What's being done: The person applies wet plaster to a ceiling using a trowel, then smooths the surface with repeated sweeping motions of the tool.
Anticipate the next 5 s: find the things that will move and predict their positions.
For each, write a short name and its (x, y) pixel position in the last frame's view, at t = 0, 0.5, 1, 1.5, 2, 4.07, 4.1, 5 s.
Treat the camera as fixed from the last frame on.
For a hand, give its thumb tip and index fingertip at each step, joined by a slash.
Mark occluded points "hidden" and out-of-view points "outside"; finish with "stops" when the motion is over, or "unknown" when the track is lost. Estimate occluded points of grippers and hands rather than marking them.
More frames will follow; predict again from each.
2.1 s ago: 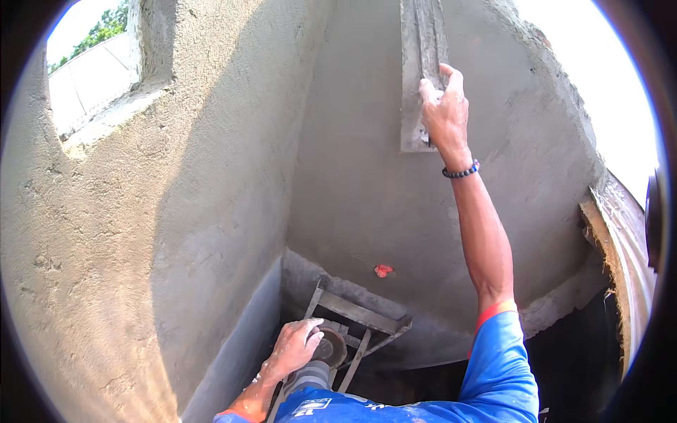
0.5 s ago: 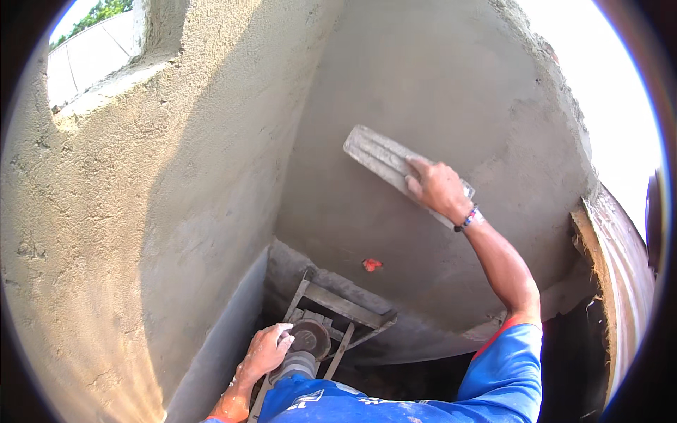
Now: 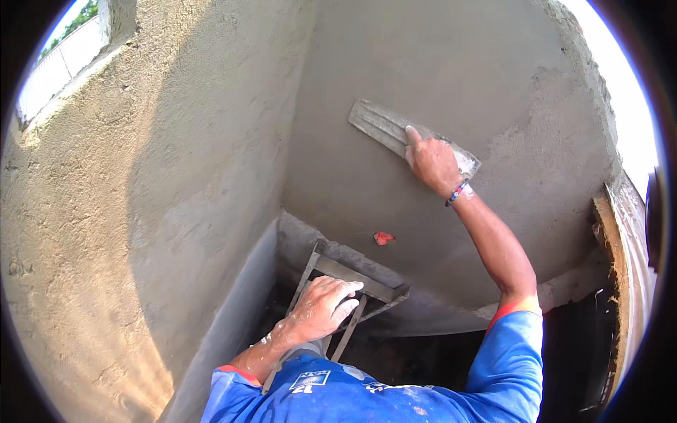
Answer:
metal plastering trowel: (414, 142) (452, 64) (398, 148) (491, 41) (397, 198) (350, 317) (351, 318) (341, 269)
left hand: (352, 302)/(358, 285) (295, 344)/(282, 299) outside outside outside (340, 318)/(342, 310) (339, 319)/(340, 310) (329, 263)/(336, 266)
right hand: (417, 150)/(419, 138) (455, 73)/(458, 55) (387, 146)/(385, 137) (467, 9)/outside (400, 196)/(398, 185) (351, 310)/(343, 308) (351, 311)/(342, 310) (388, 374)/(386, 379)

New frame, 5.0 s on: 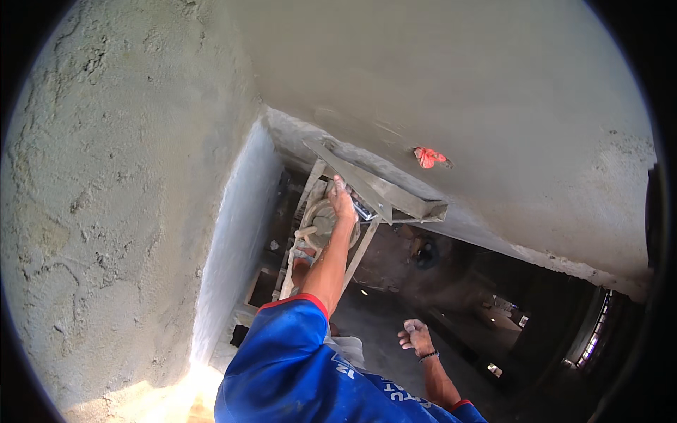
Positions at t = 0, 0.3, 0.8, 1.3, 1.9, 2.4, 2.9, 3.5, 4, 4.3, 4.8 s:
metal plastering trowel: (352, 183) (342, 164) (344, 147) (362, 115) (327, 169) (338, 150) (365, 104) (316, 157) (323, 117) (372, 138) (333, 127)
left hand: (333, 177)/(345, 176) (327, 160)/(335, 156) (329, 146)/(336, 150) (338, 109)/(354, 115) (310, 164)/(320, 166) (325, 147)/(332, 151) (354, 108)/(362, 104) (296, 151)/(311, 159) (311, 113)/(326, 119) (353, 135)/(362, 137) (315, 120)/(329, 133)
right hand: (406, 322)/(403, 325) (401, 316)/(399, 318) (403, 305)/(401, 309) (405, 296)/(403, 296) (403, 294)/(402, 296) (406, 298)/(405, 300) (405, 292)/(403, 294) (400, 282)/(399, 283) (402, 282)/(401, 283) (394, 277)/(393, 278) (402, 279)/(401, 281)

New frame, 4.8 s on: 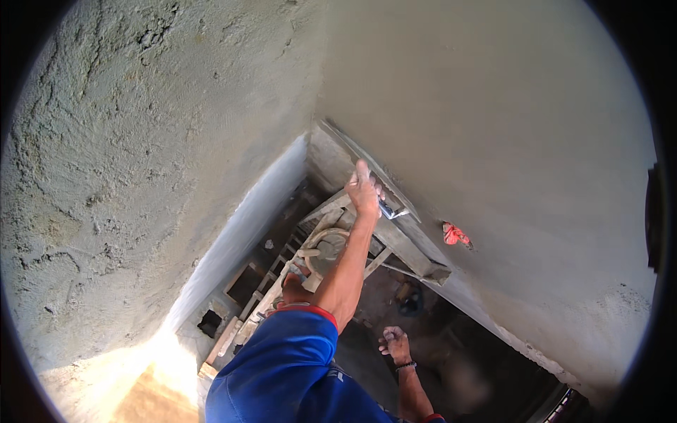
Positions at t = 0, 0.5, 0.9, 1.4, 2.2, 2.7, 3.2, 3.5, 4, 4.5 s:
metal plastering trowel: (374, 172) (521, 188) (360, 196) (376, 157) (388, 232) (393, 195) (543, 190) (490, 260) (378, 196) (379, 195)
left hand: (359, 160)/(368, 177) (514, 226)/(496, 192) (348, 182)/(354, 197) (363, 147)/(371, 159) (370, 212)/(377, 222) (375, 181)/(383, 195) (550, 227)/(528, 195) (486, 276)/(484, 253) (364, 186)/(369, 201) (363, 185)/(370, 196)
right hand: (386, 330)/(384, 331) (395, 329)/(395, 324) (386, 329)/(385, 329) (387, 331)/(385, 331) (389, 337)/(387, 337) (390, 341)/(388, 341) (394, 335)/(394, 333) (395, 341)/(394, 339) (394, 343)/(392, 343) (392, 346)/(389, 346)

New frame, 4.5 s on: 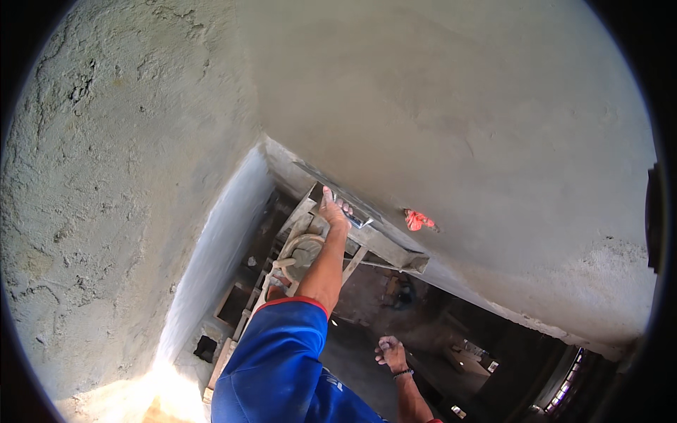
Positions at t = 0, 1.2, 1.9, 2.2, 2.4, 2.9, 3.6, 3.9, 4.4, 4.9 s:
metal plastering trowel: (341, 194) (316, 119) (374, 168) (293, 57) (362, 75) (479, 266) (398, 155) (473, 286) outside (350, 53)
left hand: (323, 186)/(332, 196) (329, 137)/(294, 104) (380, 190)/(355, 156) (297, 72)/(273, 55) (366, 103)/(334, 70) (465, 277)/(472, 247) (395, 174)/(377, 143) (464, 294)/(469, 263) outside (356, 90)/(307, 49)
right hand: (382, 340)/(380, 341) (375, 328)/(374, 327) (378, 316)/(376, 314) (369, 332)/(368, 331) (371, 332)/(370, 332) (376, 334)/(374, 334) (379, 331)/(378, 331) (375, 330)/(374, 330) (378, 319)/(376, 318) (369, 319)/(368, 318)

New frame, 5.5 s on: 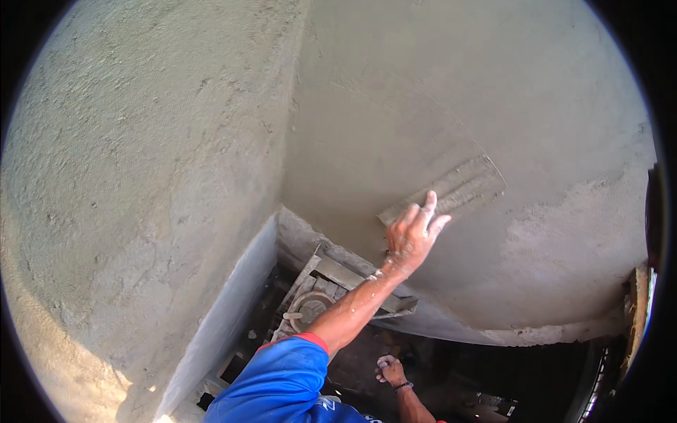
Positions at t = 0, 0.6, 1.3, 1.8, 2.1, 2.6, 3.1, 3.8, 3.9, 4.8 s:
metal plastering trowel: (442, 198) (301, 140) (413, 196) (446, 135) (376, 124) (454, 176) (361, 61) (376, 210) (343, 176) (392, 66)
left hand: (445, 224)/(433, 196) (308, 150)/(291, 138) (406, 219)/(391, 192) (435, 159)/(415, 127) (377, 152)/(355, 125) (450, 198)/(438, 169) (376, 76)/(347, 58) (387, 223)/(372, 205) (346, 183)/(330, 169) (397, 83)/(370, 59)
right hand: (378, 361)/(378, 362) (371, 359)/(370, 359) (371, 366)/(370, 366) (375, 356)/(373, 356) (369, 348)/(367, 349) (371, 357)/(370, 358) (366, 363)/(364, 364) (369, 365)/(367, 365) (369, 363)/(367, 364) (371, 358)/(370, 359)

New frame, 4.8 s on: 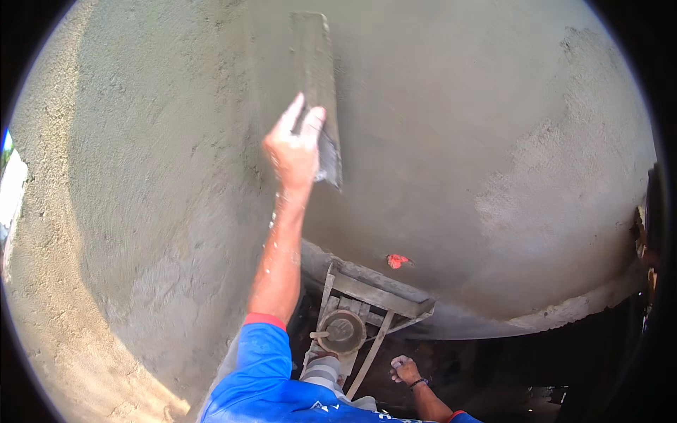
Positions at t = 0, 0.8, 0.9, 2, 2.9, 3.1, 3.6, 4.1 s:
metal plastering trowel: (318, 102) (278, 76) (283, 73) (405, 181) (389, 231) (388, 187) (403, 88) (486, 47)
left hand: (324, 115)/(303, 101) (281, 76)/(262, 71) (283, 74)/(264, 68) (407, 196)/(392, 176) (391, 246)/(384, 235) (383, 214)/(378, 199) (359, 251)/(352, 233) (300, 283)/(299, 272)
right hand: (393, 363)/(392, 364) (393, 363)/(391, 363) (393, 364)/(391, 365) (402, 375)/(399, 375) (406, 303)/(404, 279) (394, 250)/(400, 215) (408, 108)/(439, 105) (504, 56)/(516, 42)

